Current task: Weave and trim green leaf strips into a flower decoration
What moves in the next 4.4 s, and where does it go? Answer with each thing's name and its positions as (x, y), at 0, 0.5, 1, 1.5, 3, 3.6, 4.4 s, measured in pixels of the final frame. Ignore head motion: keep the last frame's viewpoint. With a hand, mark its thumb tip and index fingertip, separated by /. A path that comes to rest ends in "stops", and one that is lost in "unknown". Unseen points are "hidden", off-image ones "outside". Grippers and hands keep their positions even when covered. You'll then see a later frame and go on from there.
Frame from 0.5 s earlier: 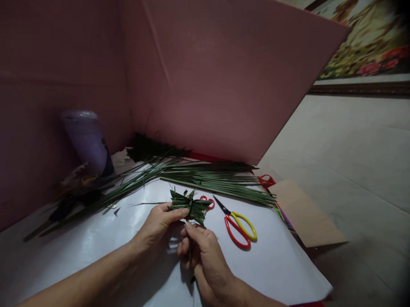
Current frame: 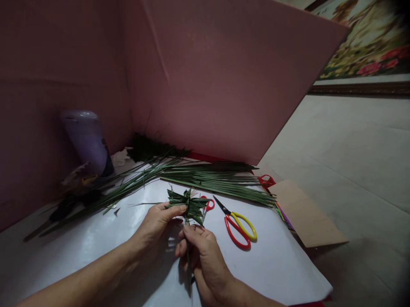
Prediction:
woven green leaf decoration: (187, 206) (184, 202) (188, 200) (189, 200) (146, 162) (146, 164) (151, 166)
left hand: (187, 207)/(185, 214) (184, 202)/(186, 206) (189, 208)/(189, 204) (173, 190)/(182, 197) (136, 166)/(132, 164) (137, 168)/(133, 166) (141, 169)/(137, 167)
right hand: (187, 222)/(181, 235) (192, 216)/(192, 218) (195, 213)/(195, 225) (196, 212)/(197, 224) (132, 239)/(144, 224) (187, 193)/(183, 191) (194, 216)/(196, 217)

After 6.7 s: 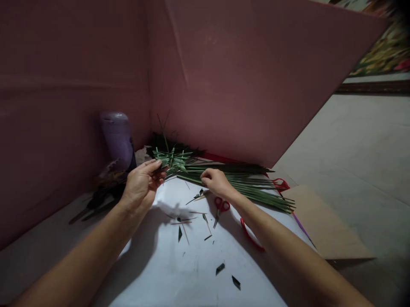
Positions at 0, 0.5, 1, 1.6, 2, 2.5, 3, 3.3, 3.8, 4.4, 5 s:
woven green leaf decoration: (172, 159) (169, 159) (152, 149) (155, 150) (155, 151) (155, 150) (153, 150) (147, 148) stops
leaf scrap with thin stem: (197, 195) (197, 195) (197, 195) (197, 195) (195, 199) (192, 203) hidden hidden hidden hidden hidden
left hand: (162, 163)/(159, 161) (161, 163)/(157, 161) (143, 155)/(139, 152) (146, 157)/(141, 154) (147, 157)/(142, 155) (147, 158)/(142, 154) (144, 156)/(139, 153) (138, 154)/(134, 151) stops
right hand: (205, 178)/(201, 179) (190, 187)/(185, 188) (342, 260)/(340, 265) (217, 196)/(212, 199) (199, 192)/(196, 192) (195, 198)/(193, 197) (188, 201)/(184, 200) (161, 201)/(152, 195) (150, 206)/(147, 207) (145, 200)/(138, 204) (148, 212)/(151, 213)

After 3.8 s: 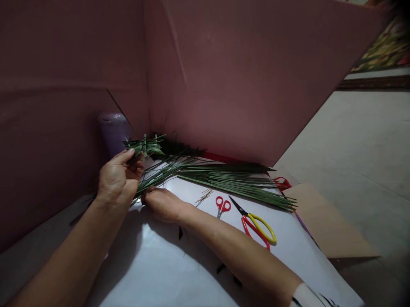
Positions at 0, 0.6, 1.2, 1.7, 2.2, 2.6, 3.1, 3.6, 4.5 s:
woven green leaf decoration: (145, 148) (143, 147) (144, 148) (151, 151) (159, 153) (162, 157) stops
left hand: (136, 155)/(132, 151) (134, 154)/(129, 151) (134, 155)/(130, 152) (141, 157)/(137, 155) (150, 161)/(147, 158) stops
right hand: (149, 206)/(147, 207) (144, 200)/(137, 203) (147, 211)/(150, 213) (237, 203)/(224, 206) (353, 266)/(340, 262) (214, 227)/(211, 227) (222, 223)/(216, 222) (203, 208)/(201, 205) (195, 208)/(194, 212)

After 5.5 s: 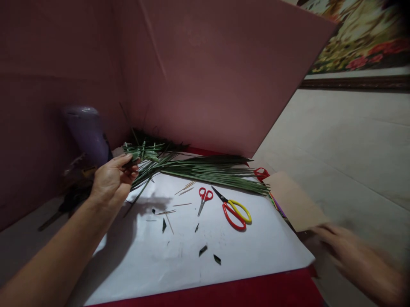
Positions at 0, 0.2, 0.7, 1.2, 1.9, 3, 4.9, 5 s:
woven green leaf decoration: (142, 152) (144, 152) (143, 153) (144, 153) (145, 153) (144, 153) (163, 161) (167, 162)
left hand: (133, 160)/(128, 157) (134, 160)/(130, 157) (133, 162)/(129, 158) (136, 162)/(131, 158) (136, 161)/(131, 158) (135, 161)/(131, 158) (157, 169)/(151, 163) (161, 170)/(156, 164)
right hand: (305, 242)/(294, 236) (261, 245)/(246, 238) (249, 271)/(230, 258) unknown

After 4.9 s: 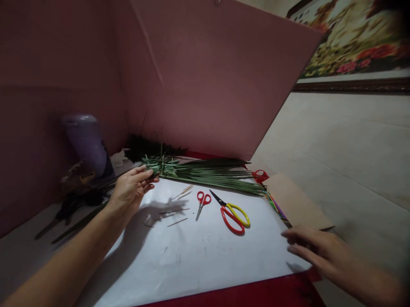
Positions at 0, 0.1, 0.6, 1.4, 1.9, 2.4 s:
woven green leaf decoration: (161, 166) (164, 167) (187, 183) (185, 202) (182, 200) (181, 199)
left hand: (155, 174)/(149, 168) (159, 175)/(153, 169) (176, 188)/(175, 181) (184, 198)/(182, 190) (182, 195)/(178, 189) (182, 197)/(177, 188)
right hand: (280, 243)/(274, 237) (263, 232)/(259, 232) (192, 185)/(194, 190) (195, 200)/(198, 189) (185, 221)/(174, 221) (179, 223)/(174, 222)

